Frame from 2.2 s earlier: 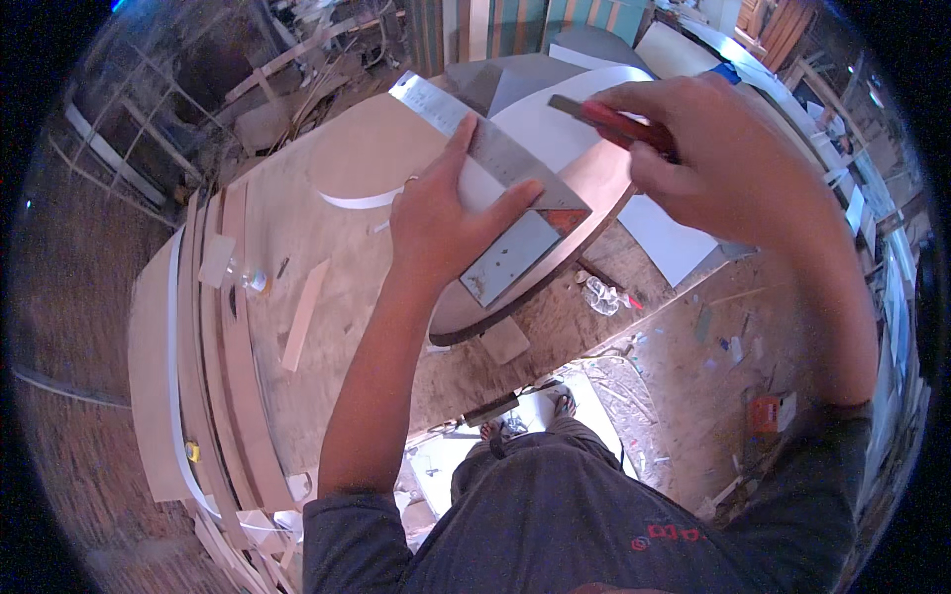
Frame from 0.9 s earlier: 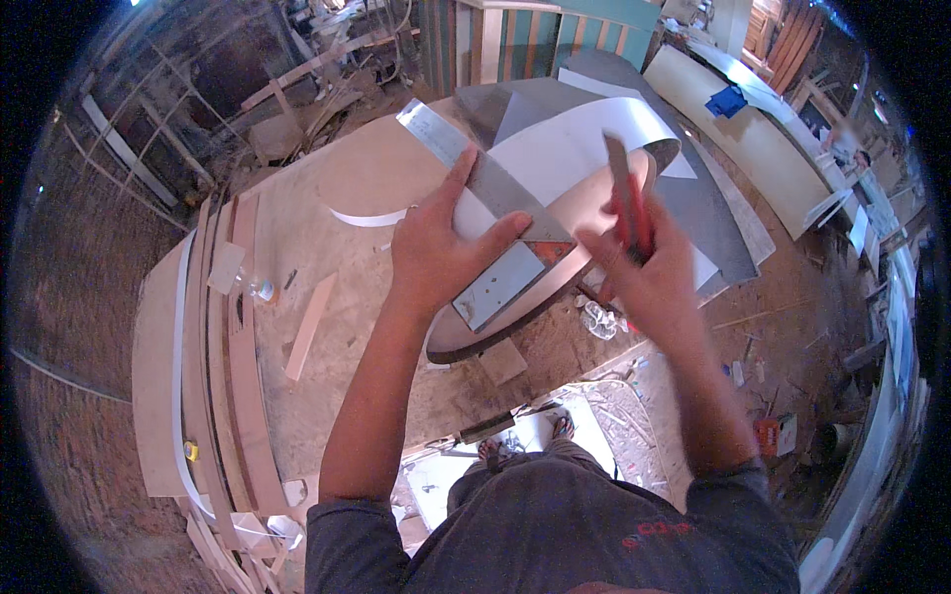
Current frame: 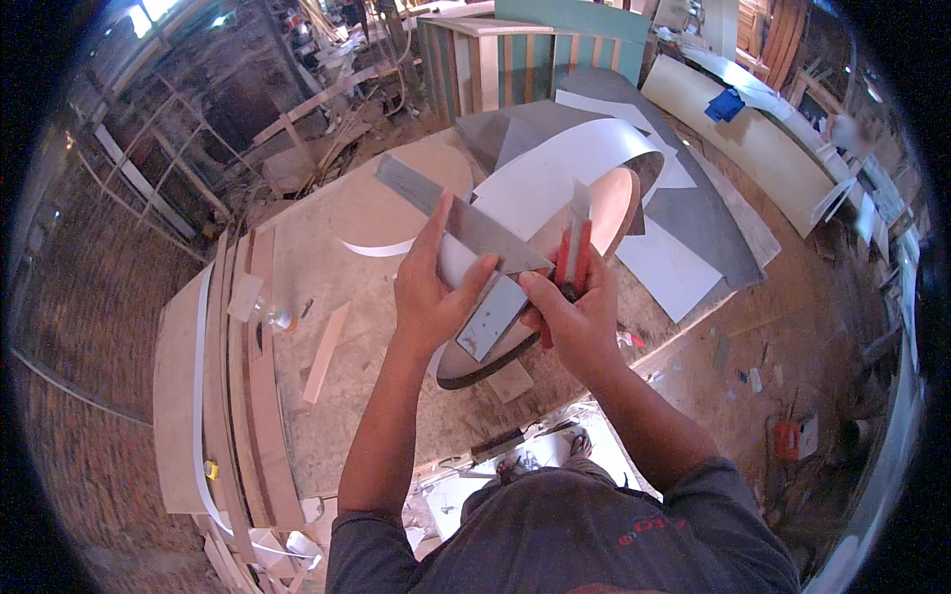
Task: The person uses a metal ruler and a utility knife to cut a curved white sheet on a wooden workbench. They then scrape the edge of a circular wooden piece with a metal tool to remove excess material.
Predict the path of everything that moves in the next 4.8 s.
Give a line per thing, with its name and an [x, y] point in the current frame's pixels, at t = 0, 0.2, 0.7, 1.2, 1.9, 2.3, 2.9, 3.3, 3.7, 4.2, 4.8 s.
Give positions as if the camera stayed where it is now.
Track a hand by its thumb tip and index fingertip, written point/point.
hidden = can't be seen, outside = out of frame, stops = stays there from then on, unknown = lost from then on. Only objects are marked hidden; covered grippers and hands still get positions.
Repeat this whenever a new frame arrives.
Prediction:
metal try square: [478, 230] [517, 208] [626, 163] [628, 153] [468, 101] [500, 153] [540, 192] [546, 199] [544, 197] [538, 191] [550, 200]
red utility knife: [572, 255] [624, 240] [731, 250] [732, 236] [750, 99] [677, 183] [662, 219] [661, 215] [672, 214] [669, 218] [675, 238]
wooden disc with wide white band: [538, 247] [535, 244] [530, 241] [533, 236] [520, 255] [520, 255] [528, 254] [526, 249] [517, 253] [506, 253] [509, 253]
left hand: [495, 261]/[445, 196] [500, 266]/[451, 200] [503, 268]/[463, 210] [502, 256]/[437, 183] [414, 197]/[429, 168] [414, 181]/[429, 178] [527, 238]/[448, 165] [521, 246]/[449, 169] [523, 246]/[457, 165] [523, 245]/[452, 163] [531, 245]/[467, 170]
right hand: [528, 271]/[548, 254] [569, 254]/[591, 242] [684, 238]/[708, 234] [683, 234]/[706, 226] [712, 92]/[713, 65] [648, 214]/[656, 194] [644, 264]/[648, 225] [642, 261]/[645, 220] [651, 263]/[655, 234] [652, 263]/[646, 224] [656, 286]/[646, 245]

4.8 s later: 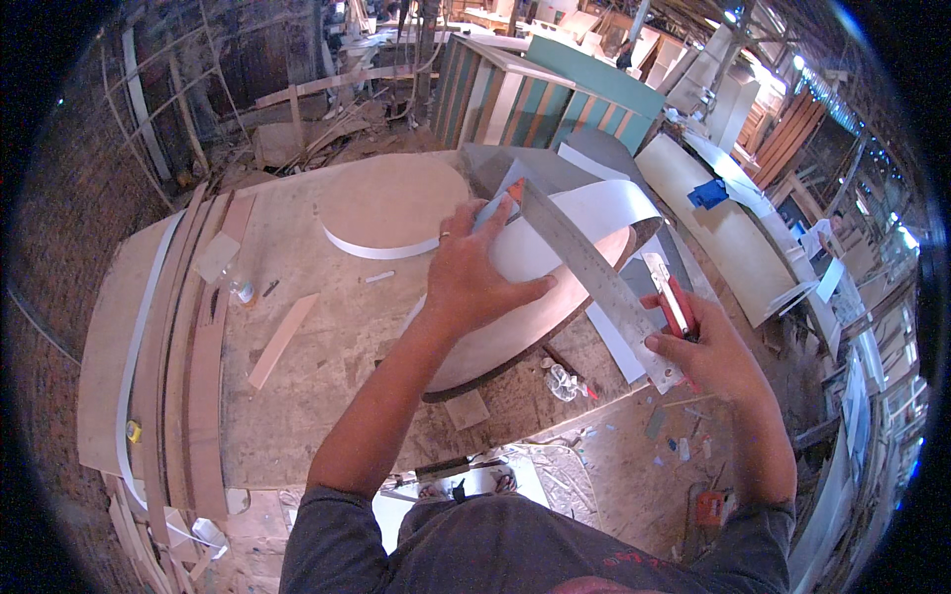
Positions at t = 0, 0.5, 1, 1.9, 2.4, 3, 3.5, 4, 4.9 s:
metal try square: [574, 248] [575, 249] [556, 265] [552, 277] [575, 251] [578, 238] [572, 239] [574, 248] [578, 257]
red utility knife: [673, 306] [669, 300] [636, 291] [627, 307] [644, 271] [649, 248] [647, 255] [645, 266] [678, 264]
left hand: [542, 284]/[502, 199] [541, 285]/[501, 201] [531, 288]/[494, 204] [512, 299]/[487, 208] [536, 297]/[507, 185] [536, 282]/[502, 186] [534, 284]/[498, 195] [535, 286]/[502, 202] [539, 293]/[507, 209]
right hand: [650, 343]/[645, 307] [642, 338]/[642, 305] [612, 338]/[604, 292] [603, 344]/[598, 300] [625, 314]/[618, 275] [635, 293]/[626, 258] [631, 301]/[623, 263] [627, 308]/[621, 274] [665, 278]/[652, 261]

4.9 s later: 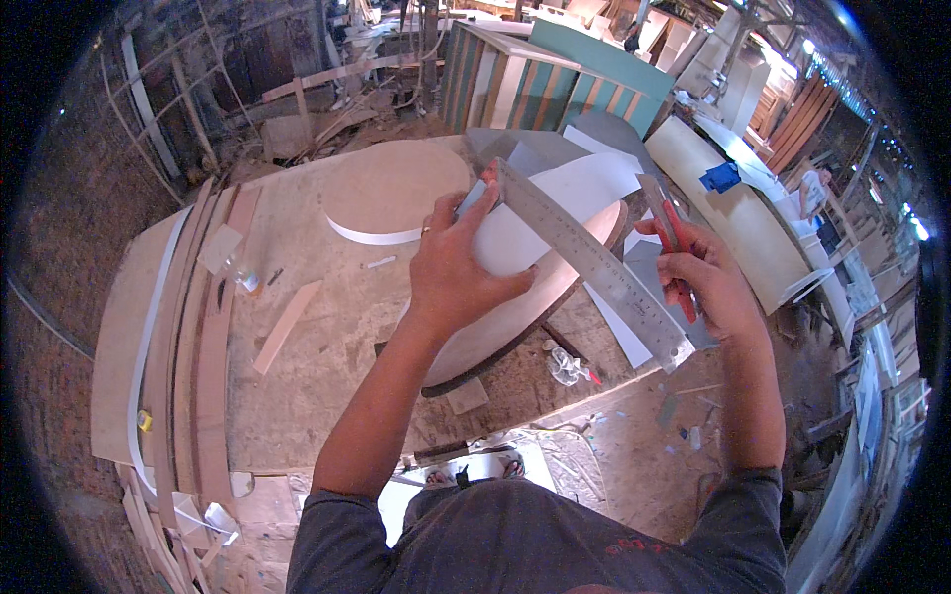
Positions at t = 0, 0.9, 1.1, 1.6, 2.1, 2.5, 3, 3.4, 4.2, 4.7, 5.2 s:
metal try square: [565, 235] [716, 284] [676, 356] [631, 365] [679, 326] [692, 332] [595, 369] [492, 336] [534, 243] [588, 249] [559, 261]
red utility knife: [672, 241] [719, 347] [685, 399] [647, 375] [701, 320] [712, 339] [620, 370] [646, 372] [675, 323] [675, 328] [644, 272]
left hand: [525, 273]/[491, 188] [522, 264]/[498, 197] [507, 261]/[498, 199] [490, 255]/[464, 174] [464, 252]/[427, 204] [584, 381]/[574, 338] [560, 414]/[554, 408] [514, 389]/[509, 378] [552, 261]/[543, 260] [560, 258]/[526, 251] [500, 199]/[439, 154]
right hand: [657, 255]/[644, 238] [693, 326]/[707, 316] [660, 388]/[675, 378] [645, 367]/[629, 367] [680, 318]/[689, 331] [690, 338]/[701, 352] [584, 385]/[598, 394] [617, 372]/[606, 367] [624, 320]/[628, 305] [622, 330]/[619, 285] [603, 292]/[588, 260]

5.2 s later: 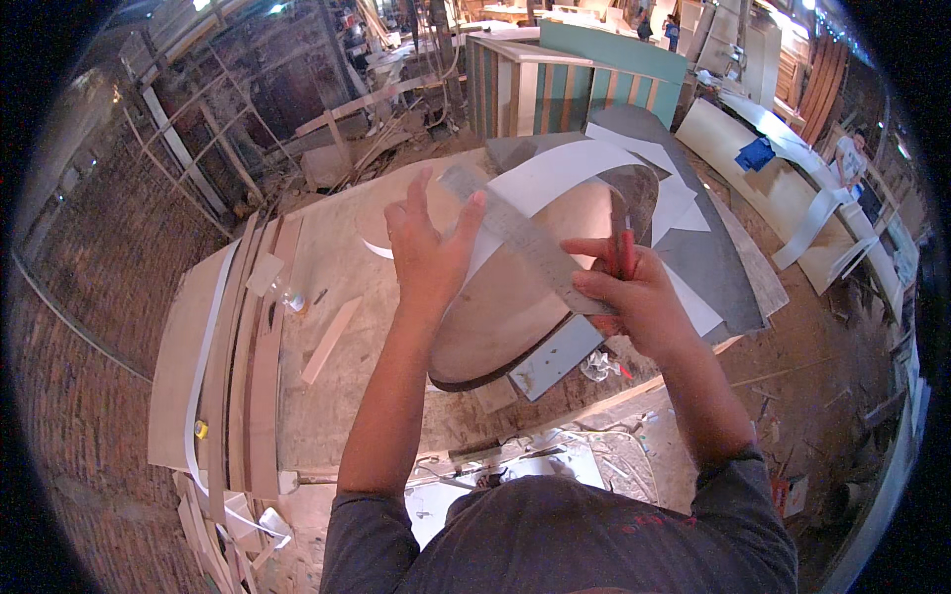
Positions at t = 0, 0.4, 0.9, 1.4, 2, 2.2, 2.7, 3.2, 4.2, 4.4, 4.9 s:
metal try square: [538, 252] [521, 261] [513, 255] [502, 245] [497, 257] [492, 260] [501, 270] stops
red utility knife: [623, 252] [586, 250] [580, 251] [570, 241] [559, 251] [557, 260] [576, 274] [579, 276] [585, 293] stops
wooden disc with wide white band: [520, 264] [524, 260] [525, 256] [530, 254] [537, 264] [536, 266] [533, 272] [533, 273] [544, 281] stops
left hand: [479, 203]/[423, 172] [501, 232]/[440, 193] [521, 273]/[447, 202] [519, 275]/[449, 201] [528, 303]/[451, 216] [527, 306]/[452, 218] [541, 322]/[460, 221] stops
right hand: [578, 277]/[566, 248] [549, 275]/[536, 252] [545, 275]/[532, 252] [533, 267]/[528, 250] [519, 273]/[528, 263] [517, 278]/[521, 267] [532, 293]/[536, 273] [536, 297]/[537, 275] [539, 309]/[556, 291] [539, 304]/[555, 286] [541, 306]/[549, 285]

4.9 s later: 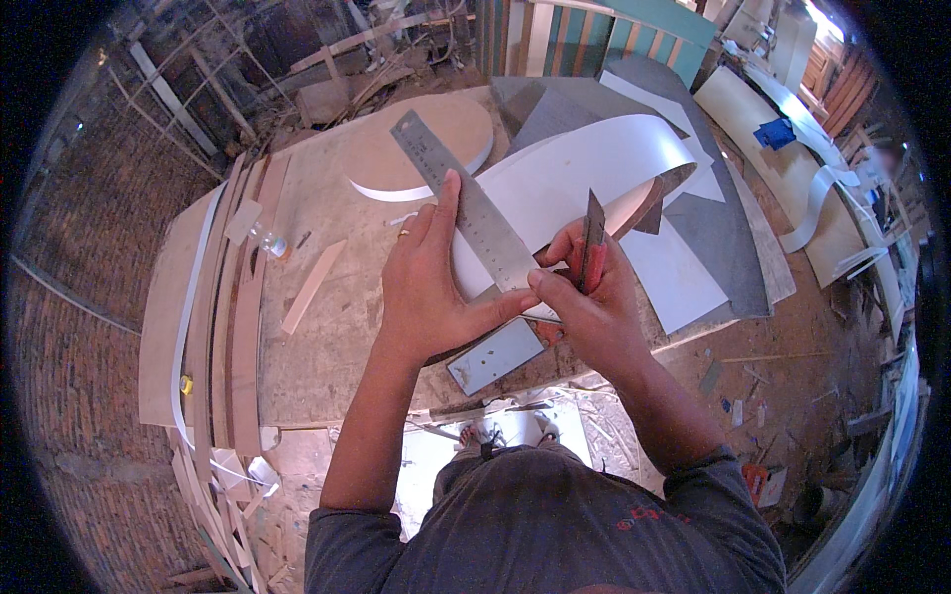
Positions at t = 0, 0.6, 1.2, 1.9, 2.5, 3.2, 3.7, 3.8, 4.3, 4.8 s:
metal try square: [492, 238] [500, 242] [515, 254] [521, 256] [522, 251] [529, 257] [532, 257] [522, 256] stops
red utility knife: [590, 261] [595, 260] [703, 314] [576, 250] [551, 244] [576, 272] [580, 287] [583, 281] [637, 287] [605, 324]
wooden disc with wide white band: [541, 233] [551, 240] [547, 270] [550, 286] [546, 283] [543, 289] [550, 285] [545, 284] [546, 288] [565, 287]
left hand: [534, 299]/[448, 172] [536, 304]/[456, 177] [547, 307]/[465, 187] [554, 317]/[484, 196] [555, 316]/[486, 196] [567, 323]/[488, 197] [562, 314]/[488, 193] [558, 315]/[484, 194] [559, 318]/[481, 193] [549, 318]/[496, 200]
right hand: [536, 278]/[548, 253] [540, 285]/[556, 263] [674, 320]/[662, 297] [584, 284]/[581, 245] [571, 286]/[562, 245] [577, 322]/[580, 269] [587, 331]/[592, 289] [587, 321]/[592, 276] [597, 319]/[627, 283] [553, 339]/[582, 308]

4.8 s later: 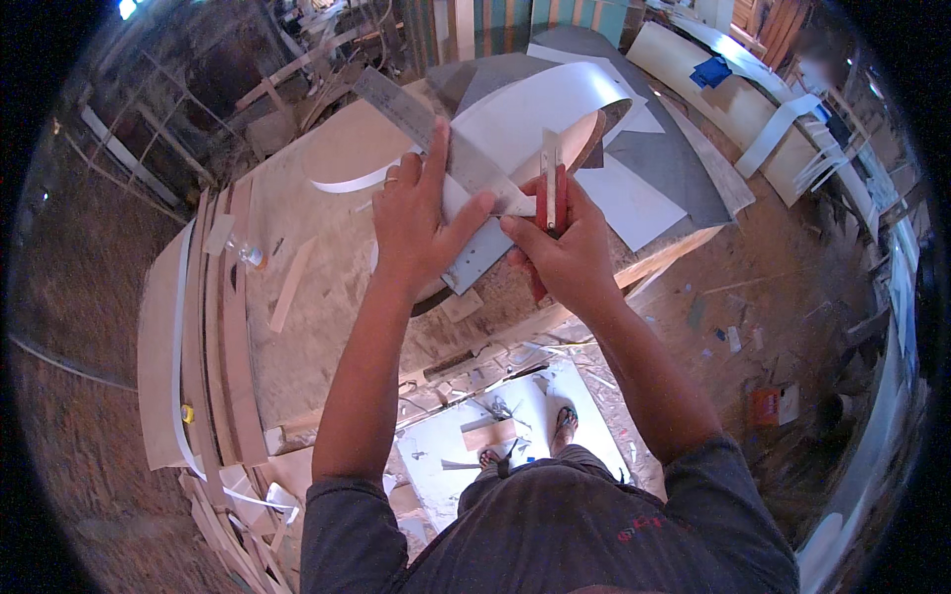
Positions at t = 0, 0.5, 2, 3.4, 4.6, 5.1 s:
red utility knife: [550, 200] [552, 209] [559, 202] [511, 171] [539, 164] [508, 156]
left hand: [501, 209]/[435, 127] [505, 262]/[460, 145] [501, 280]/[468, 162] [502, 266]/[474, 160] [505, 256]/[476, 146] [508, 256]/[480, 148]
right hand: [507, 221]/[527, 194] [508, 223]/[528, 202] [525, 216]/[527, 219] [527, 196]/[520, 168] [552, 187]/[536, 162] [529, 193]/[529, 174]

